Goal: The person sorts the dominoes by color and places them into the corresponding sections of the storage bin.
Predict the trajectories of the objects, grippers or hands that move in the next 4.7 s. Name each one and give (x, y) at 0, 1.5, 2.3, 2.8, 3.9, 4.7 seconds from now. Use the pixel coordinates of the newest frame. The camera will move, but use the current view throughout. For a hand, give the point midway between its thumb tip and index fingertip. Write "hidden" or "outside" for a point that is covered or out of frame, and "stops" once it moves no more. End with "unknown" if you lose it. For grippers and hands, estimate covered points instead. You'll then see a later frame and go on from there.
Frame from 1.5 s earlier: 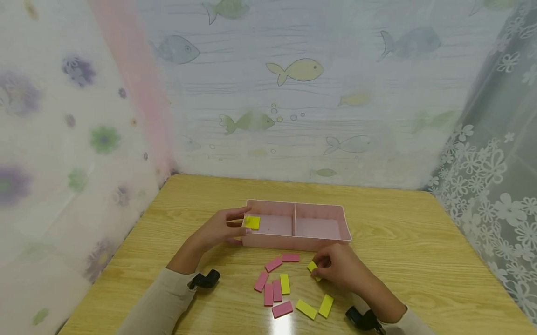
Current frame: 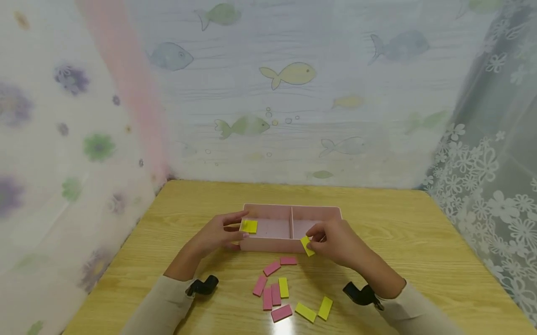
yellow domino: (308, 246) (286, 219) (276, 216) (271, 221) (263, 225) (261, 227)
right hand: (304, 242) (283, 218) (276, 215) (271, 221) (265, 225) (252, 212)

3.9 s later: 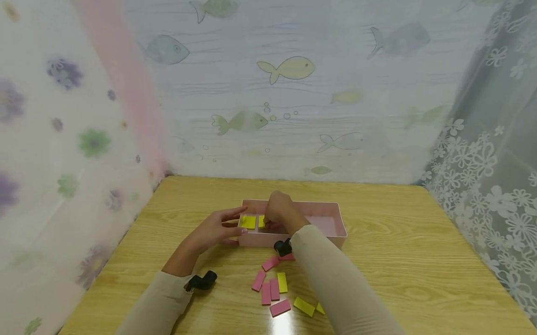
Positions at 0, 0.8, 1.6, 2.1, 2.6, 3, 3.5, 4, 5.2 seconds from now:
yellow domino: (321, 308) (321, 308) (321, 308) (321, 308) (321, 308) (321, 308) (321, 308) (321, 308) (309, 298)
right hand: (264, 221) (251, 208) (250, 209) (254, 209) (265, 212) (280, 228) (292, 252) (302, 283) (302, 296)

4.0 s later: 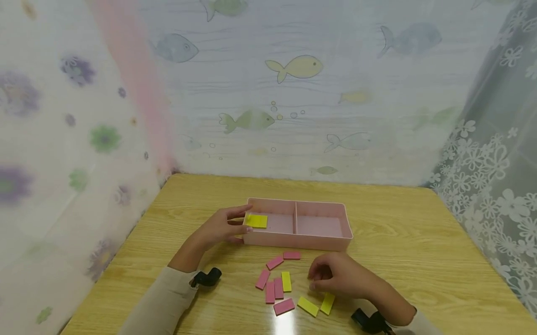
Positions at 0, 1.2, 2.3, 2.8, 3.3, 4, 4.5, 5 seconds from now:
yellow domino: (327, 303) (313, 298) (304, 271) (304, 268) (301, 257) (294, 238) (285, 217) (279, 207)
yellow domino: (308, 306) (307, 305) (299, 278) stops
right hand: (307, 283) (307, 295) (300, 273) (299, 264) (297, 253) (290, 233) (283, 213) (276, 205)

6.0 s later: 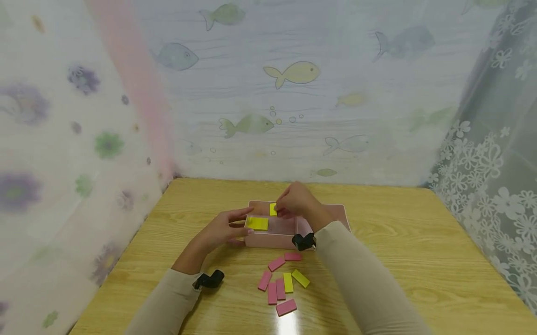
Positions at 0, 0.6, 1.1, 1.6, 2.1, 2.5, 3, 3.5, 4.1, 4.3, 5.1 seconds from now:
yellow domino: (274, 209) (272, 215) (272, 218) (273, 219) (273, 226) stops
right hand: (272, 208) (271, 215) (271, 216) (271, 217) (272, 216) (269, 214) (259, 212) (259, 211) (262, 213) (265, 211) (285, 225)

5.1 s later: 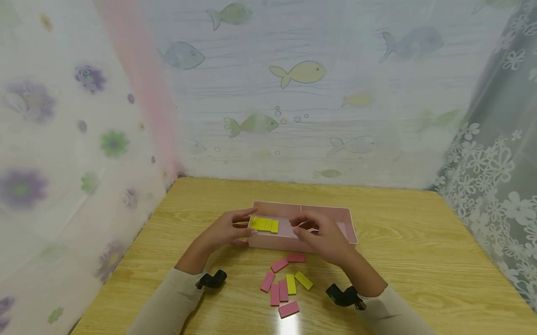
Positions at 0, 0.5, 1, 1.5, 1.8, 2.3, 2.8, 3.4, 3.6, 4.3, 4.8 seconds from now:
yellow domino: (304, 280) (304, 280) (304, 280) (304, 280) (303, 280) (302, 278) (303, 277) (304, 277) (304, 277) (305, 276) (304, 266)
right hand: (289, 226) (299, 240) (301, 260) (304, 275) (302, 276) (299, 278) (300, 277) (301, 277) (302, 277) (301, 273) (301, 262)

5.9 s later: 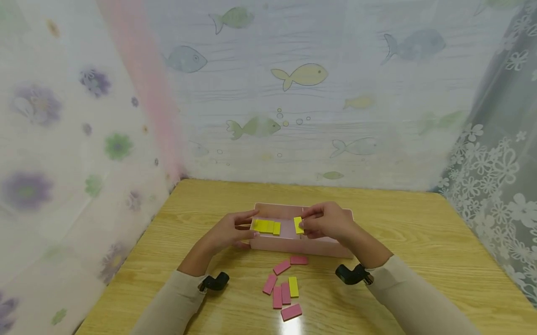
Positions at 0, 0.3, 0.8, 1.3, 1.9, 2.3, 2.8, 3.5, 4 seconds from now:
yellow domino: (300, 225) (300, 218) (294, 218) (292, 219) (290, 219) (288, 220) (288, 220) (286, 230) (286, 230)
right hand: (298, 221) (298, 216) (291, 215) (288, 216) (286, 217) (284, 218) (284, 218) (284, 216) (275, 210)

